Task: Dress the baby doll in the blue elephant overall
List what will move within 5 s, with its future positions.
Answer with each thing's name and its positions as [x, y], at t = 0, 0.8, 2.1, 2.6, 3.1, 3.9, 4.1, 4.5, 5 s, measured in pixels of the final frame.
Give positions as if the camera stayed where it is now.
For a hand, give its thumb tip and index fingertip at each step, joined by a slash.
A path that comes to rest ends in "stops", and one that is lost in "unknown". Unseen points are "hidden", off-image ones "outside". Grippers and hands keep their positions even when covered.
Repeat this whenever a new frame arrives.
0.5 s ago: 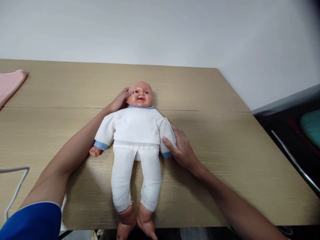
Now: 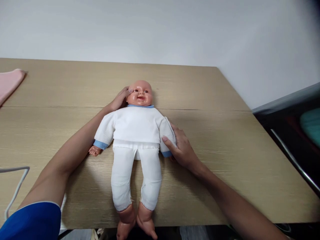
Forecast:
baby doll: [137, 137] [137, 148] stops
blue elephant overall: hidden [163, 227] [163, 227] [160, 216] [156, 212] hidden hidden outside outside
left hand: [132, 89]/[134, 91] [151, 115]/[136, 115] outside [143, 204]/[138, 186] [139, 196]/[132, 182] outside outside outside outside/[141, 216]
right hand: [163, 138]/[165, 122] [178, 123]/[175, 113] [163, 233]/[161, 236] [155, 232]/[149, 229] [179, 203]/[175, 192] outside outside outside outside/[153, 199]

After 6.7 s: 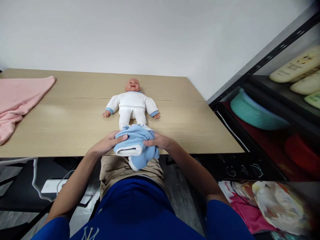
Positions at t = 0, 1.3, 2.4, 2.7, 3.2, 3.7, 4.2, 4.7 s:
blue elephant overall: [137, 144] [136, 139] [136, 133] [134, 131] [137, 131] [138, 130] [140, 128] [141, 130]
left hand: [129, 136]/[129, 142] [126, 134]/[125, 139] [126, 132]/[125, 126] [123, 130]/[125, 126] [120, 125]/[120, 127] [144, 124]/[141, 122] [139, 128]/[135, 128] [138, 132]/[135, 134]
right hand: [141, 146]/[131, 138] [137, 134]/[136, 132] [136, 131]/[134, 126] [136, 132]/[132, 123] [146, 126]/[146, 122] [147, 132]/[142, 123] [150, 127]/[146, 131] [150, 137]/[151, 136]

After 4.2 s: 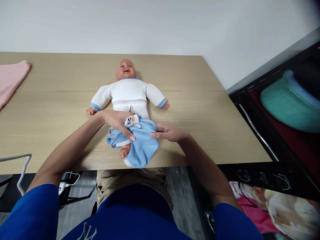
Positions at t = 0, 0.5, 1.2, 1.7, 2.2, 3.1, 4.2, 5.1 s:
blue elephant overall: [137, 139] [137, 141] [139, 134] [139, 133] [141, 144] [139, 141] [136, 132] [132, 126]
left hand: [134, 143]/[130, 138] [132, 150]/[129, 149] [130, 145]/[135, 144] [138, 135]/[136, 134] [142, 143]/[141, 133] [143, 133]/[146, 123] [125, 137]/[122, 131] [122, 122]/[118, 121]
right hand: [149, 138]/[145, 139] [149, 152]/[151, 145] [152, 145]/[142, 138] [144, 136]/[142, 127] [149, 148]/[153, 141] [152, 142]/[158, 131] [149, 112]/[150, 115] [149, 113]/[150, 115]

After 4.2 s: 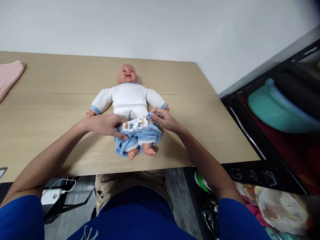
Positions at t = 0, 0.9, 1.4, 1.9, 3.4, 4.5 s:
blue elephant overall: [138, 135] [134, 129] [135, 123] stops
left hand: [128, 140]/[124, 134] [124, 125]/[120, 124] [123, 107]/[118, 110] [116, 112]/[114, 115] [116, 109]/[110, 111] [113, 105]/[114, 106]
right hand: [151, 116]/[150, 118] [150, 116]/[151, 118] [146, 108]/[146, 110] [149, 110]/[150, 113] [152, 107]/[152, 109] [154, 106]/[150, 107]

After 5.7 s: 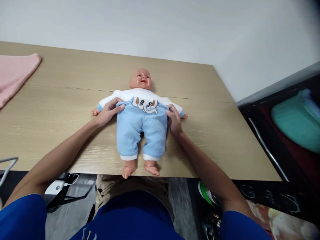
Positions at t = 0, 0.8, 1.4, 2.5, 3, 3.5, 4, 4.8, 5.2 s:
blue elephant overall: [142, 127] [140, 124] [138, 123] [136, 123] [139, 123] stops
left hand: [125, 106]/[123, 107] [117, 100]/[116, 102] [116, 108]/[115, 108] [113, 92]/[111, 96] [125, 90]/[123, 92] [126, 93]/[122, 90] [124, 99]/[125, 96] [163, 97]/[162, 98] [164, 102]/[161, 99]
right hand: [164, 110]/[165, 112] [134, 91]/[130, 89] [117, 95]/[109, 91] [121, 91]/[126, 95] [130, 87]/[136, 92] [132, 89]/[138, 93] [149, 94]/[151, 95] [172, 100]/[178, 94] [156, 107]/[154, 101]

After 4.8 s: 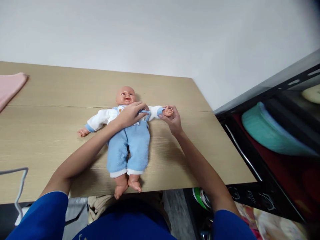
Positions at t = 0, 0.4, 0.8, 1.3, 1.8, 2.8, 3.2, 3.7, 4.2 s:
left hand: [148, 114]/[148, 115] [149, 120]/[146, 117] [144, 115]/[141, 114] [141, 110]/[139, 109] [135, 111]/[137, 108] [135, 111]/[134, 109] [112, 125]/[110, 126] [108, 122]/[107, 124] [106, 128]/[105, 124]
right hand: [157, 116]/[162, 110] [143, 123]/[142, 117] [152, 116]/[152, 120] [146, 109]/[147, 113] [142, 109]/[142, 113] [148, 125]/[148, 124] [145, 121]/[146, 123] [129, 177]/[125, 163] [135, 177]/[130, 169]

